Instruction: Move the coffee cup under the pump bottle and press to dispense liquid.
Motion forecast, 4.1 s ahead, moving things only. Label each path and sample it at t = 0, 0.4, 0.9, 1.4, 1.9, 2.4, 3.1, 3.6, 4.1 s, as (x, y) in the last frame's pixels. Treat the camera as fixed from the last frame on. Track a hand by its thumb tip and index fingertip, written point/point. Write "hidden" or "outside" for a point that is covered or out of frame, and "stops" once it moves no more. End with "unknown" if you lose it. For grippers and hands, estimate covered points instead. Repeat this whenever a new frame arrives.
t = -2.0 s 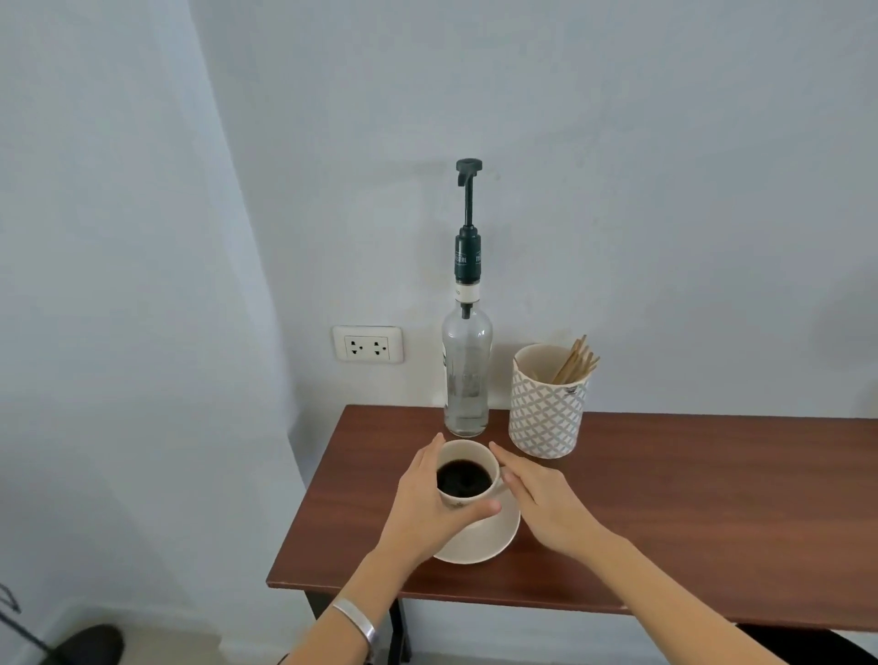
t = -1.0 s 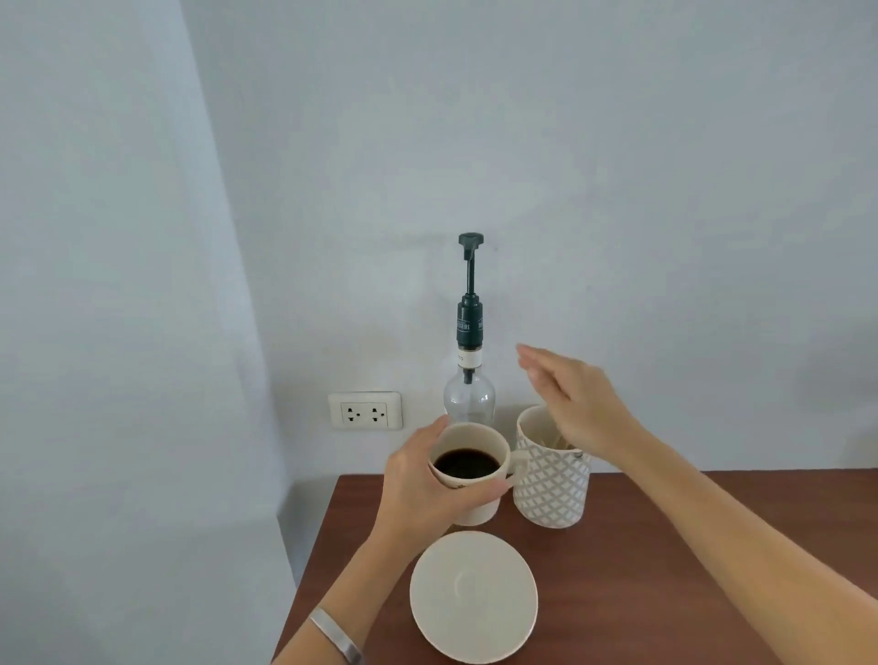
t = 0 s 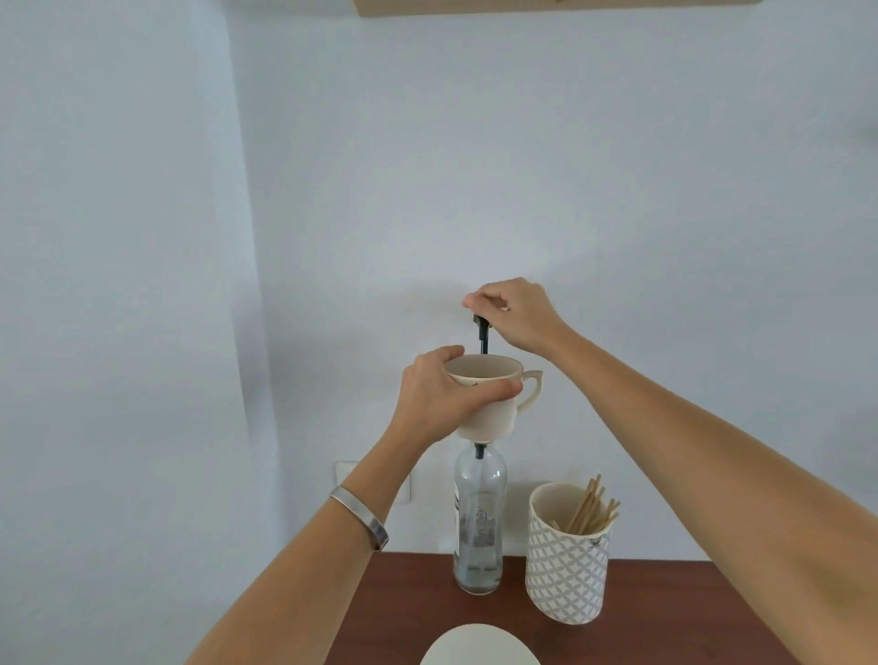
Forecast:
right hand: (471, 296)/(471, 316) (477, 318)/(460, 317) (481, 319)/(461, 322) (482, 320)/(461, 328) (481, 325)/(463, 340) (480, 319)/(461, 328) stops

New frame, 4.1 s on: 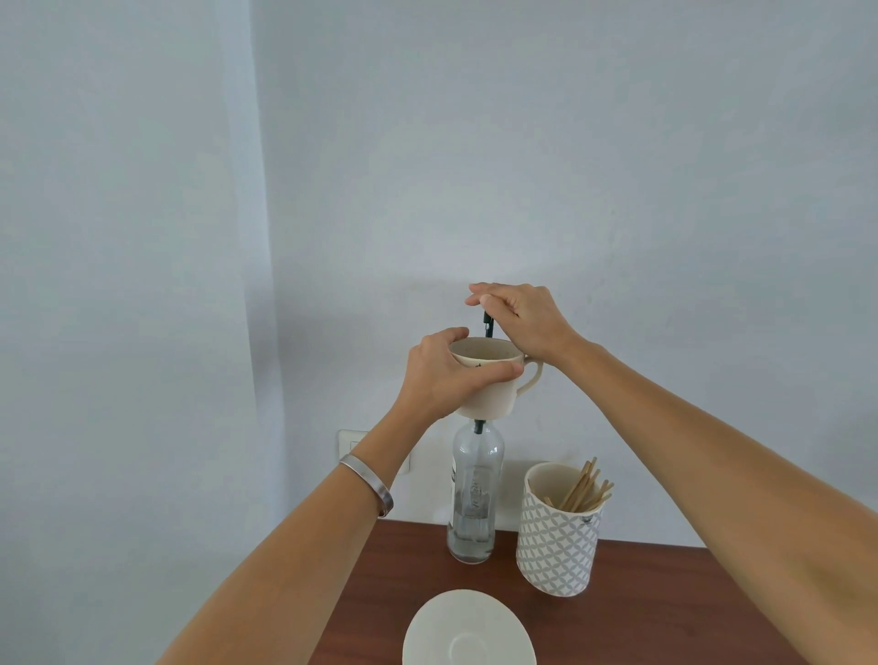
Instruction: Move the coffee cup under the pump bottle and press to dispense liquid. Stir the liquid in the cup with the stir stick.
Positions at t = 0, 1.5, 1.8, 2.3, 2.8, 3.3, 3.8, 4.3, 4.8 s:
white coffee cup: (487, 378) (485, 388) (477, 446) (468, 585) (474, 635) stops
wooden stir stick: hidden hidden hidden hidden hidden hidden hidden (597, 502) (603, 468)
left hand: (518, 360)/(463, 326) (515, 380)/(464, 336) (513, 452)/(462, 393) (499, 619)/(471, 538) outside/(466, 572) outside/(468, 568) outside/(448, 559) outside/(471, 578) outside/(464, 576)
right hand: (488, 299)/(469, 309) (513, 317)/(501, 290) (519, 415)/(502, 390) (506, 572)/(485, 534) (511, 624)/(494, 580) (512, 622)/(495, 577) (605, 518)/(602, 504) (596, 499)/(600, 511) (638, 427)/(639, 438)

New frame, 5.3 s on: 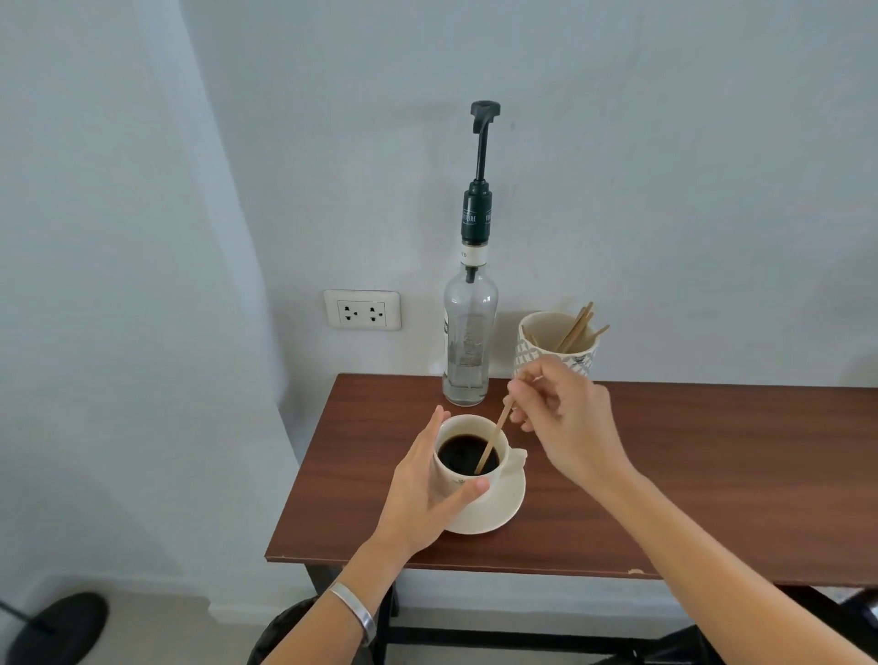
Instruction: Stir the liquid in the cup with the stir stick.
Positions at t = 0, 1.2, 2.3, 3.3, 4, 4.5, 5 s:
wooden stir stick: (497, 431) (494, 427) (475, 436) (473, 434) (460, 420) (470, 430) (484, 431)
right hand: (516, 384)/(517, 393) (497, 405)/(503, 404) (482, 401)/(493, 404) (474, 396)/(482, 395) (468, 387)/(476, 389) (474, 392)/(482, 393) (491, 393)/(501, 396)

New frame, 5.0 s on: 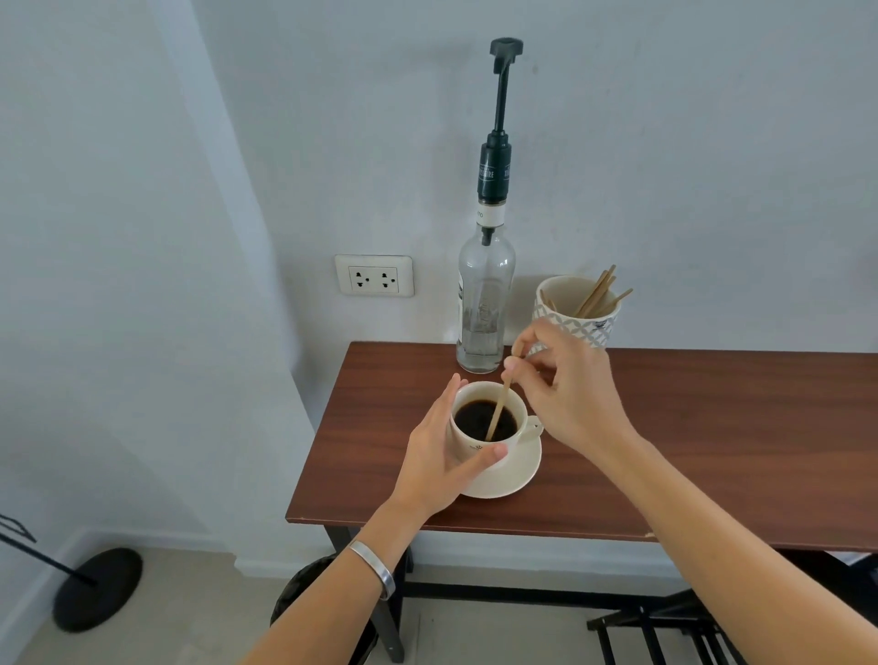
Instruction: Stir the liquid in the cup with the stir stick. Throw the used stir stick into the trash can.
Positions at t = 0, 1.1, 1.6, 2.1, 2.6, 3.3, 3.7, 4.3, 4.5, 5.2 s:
wooden stir stick: (502, 398) (523, 378) (525, 374) (520, 372) (522, 373) (529, 365) (533, 366) (562, 351) (512, 373) (350, 604)
left hand: (505, 442)/(461, 375) (506, 441)/(462, 376) (508, 440)/(463, 375) (507, 440)/(462, 375) (507, 440)/(462, 373) (509, 440)/(462, 376) (510, 443)/(459, 376) (248, 395)/(248, 377) (212, 410)/(222, 386) (231, 416)/(228, 367)
right hand: (510, 358)/(520, 362) (544, 340)/(552, 344) (544, 335)/(553, 339) (536, 334)/(545, 337) (544, 338)/(552, 341) (561, 332)/(570, 334) (574, 332)/(584, 337) (590, 315)/(605, 331) (460, 356)/(466, 374) (264, 571)/(261, 574)

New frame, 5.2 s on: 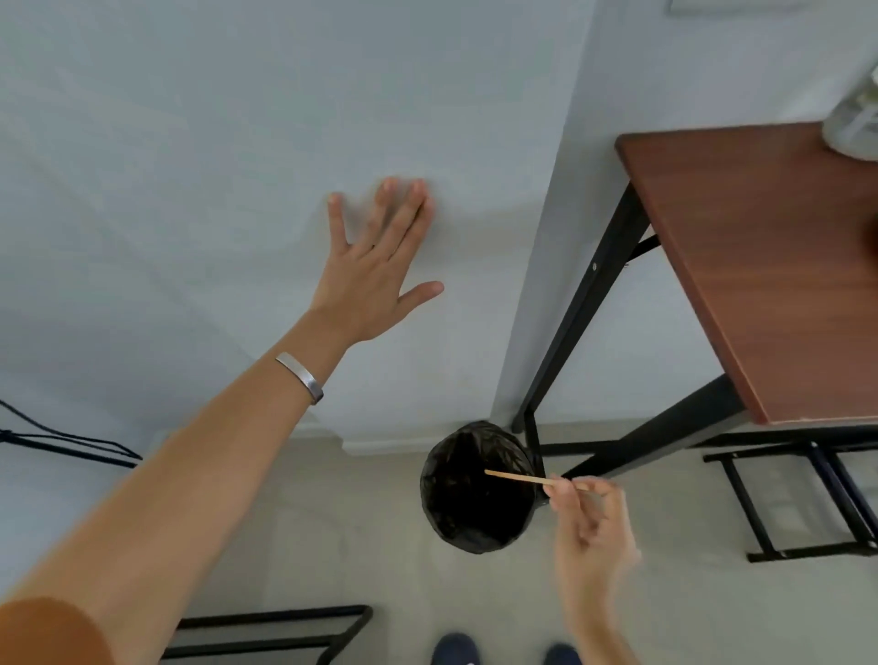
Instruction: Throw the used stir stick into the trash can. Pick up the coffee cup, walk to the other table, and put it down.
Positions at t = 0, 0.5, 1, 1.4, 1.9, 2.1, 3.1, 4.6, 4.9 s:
wooden stir stick: (531, 479) (467, 481) (467, 481) (467, 481) (467, 481) (467, 481) (467, 481) hidden hidden
left hand: (439, 279)/(421, 199) (445, 283)/(424, 202) (447, 294)/(422, 208) (503, 266)/(474, 163) outside outside outside outside outside
right hand: (564, 480)/(569, 486) (498, 474)/(508, 459) (515, 421)/(529, 399) (612, 272)/(657, 185) outside outside outside outside outside

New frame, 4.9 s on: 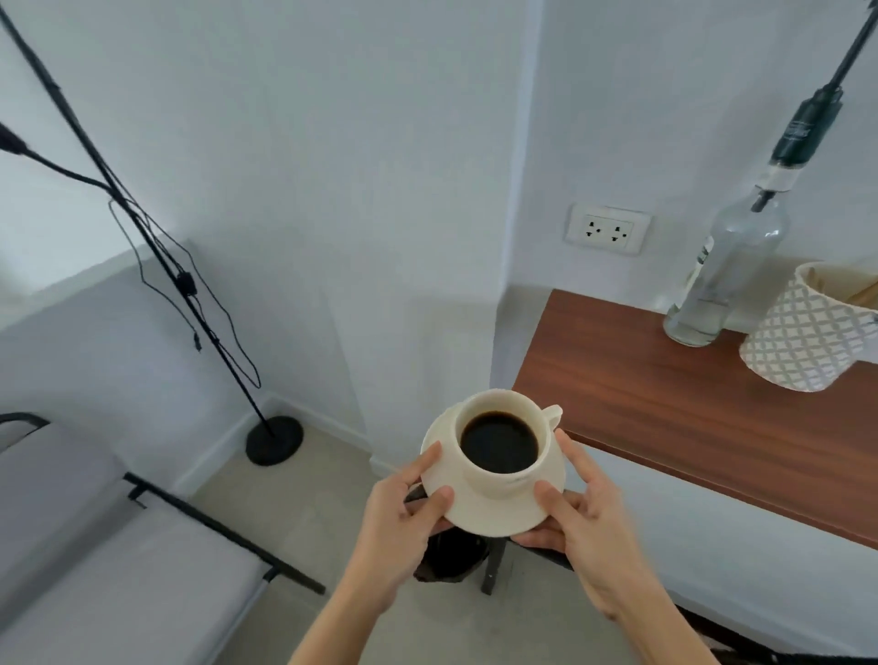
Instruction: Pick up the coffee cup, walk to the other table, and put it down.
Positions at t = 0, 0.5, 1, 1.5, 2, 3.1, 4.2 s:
white coffee cup: (501, 440) (119, 596) outside outside outside outside outside
white saucer: (494, 472) (118, 639) outside outside outside outside outside
left hand: (447, 492)/(437, 446) outside/(17, 655) outside unknown
right hand: (536, 488)/(553, 430) (164, 650)/(194, 554) outside outside outside outside outside

